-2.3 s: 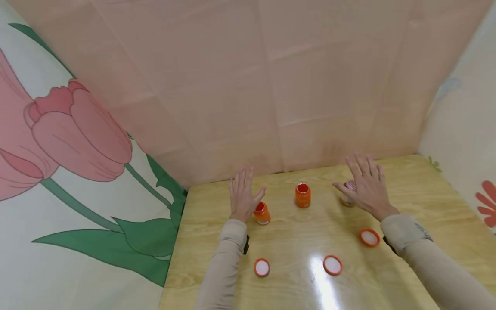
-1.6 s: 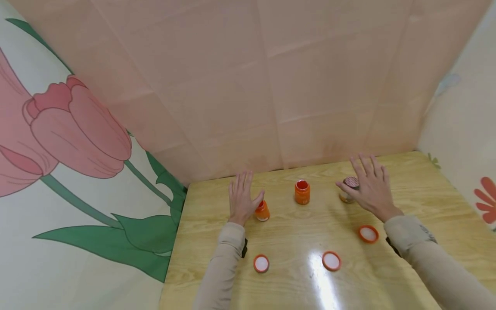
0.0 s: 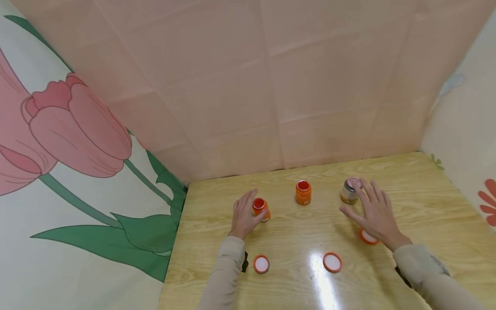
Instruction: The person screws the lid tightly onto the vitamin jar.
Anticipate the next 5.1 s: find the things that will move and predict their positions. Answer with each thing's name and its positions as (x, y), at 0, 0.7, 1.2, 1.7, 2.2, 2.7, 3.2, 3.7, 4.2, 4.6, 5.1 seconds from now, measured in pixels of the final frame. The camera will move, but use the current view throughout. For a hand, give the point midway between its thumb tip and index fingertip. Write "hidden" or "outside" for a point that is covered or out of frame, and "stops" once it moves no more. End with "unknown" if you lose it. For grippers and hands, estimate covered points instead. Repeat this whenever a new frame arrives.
left hand: (272, 200) (270, 202) (270, 204) (270, 205) (270, 206) (270, 207) (270, 206) (270, 207) (270, 207) (271, 208) (273, 210)
right hand: (357, 196) (355, 211) (355, 222) (353, 233) (352, 240) (346, 247) (343, 252) (340, 259) stops

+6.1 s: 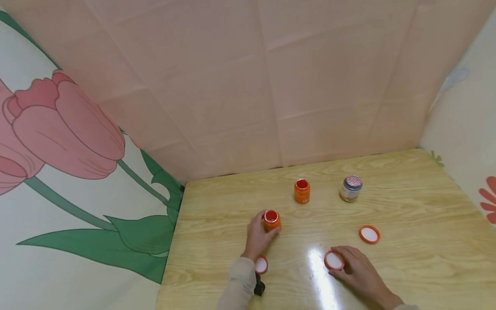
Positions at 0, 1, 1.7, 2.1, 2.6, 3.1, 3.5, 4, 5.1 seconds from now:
orange vitamin jar: (272, 220) (286, 232) (294, 242) (300, 247) (303, 252) (305, 256) stops
orange lid with white liner: (334, 260) (334, 260) (335, 258) (336, 258) (336, 258) (337, 259) (336, 257) (331, 253) (323, 250)
left hand: (282, 219) (298, 232) (306, 242) (311, 247) (315, 253) stops
right hand: (340, 261) (342, 261) (343, 259) (343, 260) (343, 260) (345, 260) (344, 258) (341, 255) (332, 251)

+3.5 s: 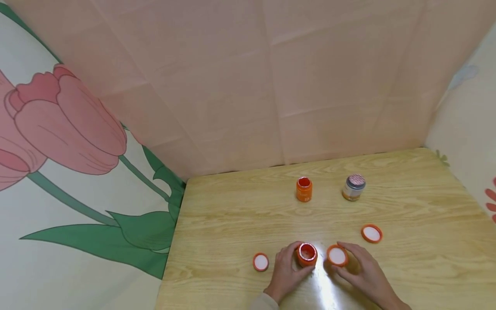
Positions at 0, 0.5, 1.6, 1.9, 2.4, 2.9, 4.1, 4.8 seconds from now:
orange lid with white liner: (338, 256) (333, 252) (325, 249) (322, 249) (318, 248) (321, 250) (324, 253) (324, 255)
right hand: (346, 257) (343, 254) (334, 250) (330, 251) (327, 250) (329, 251) stops

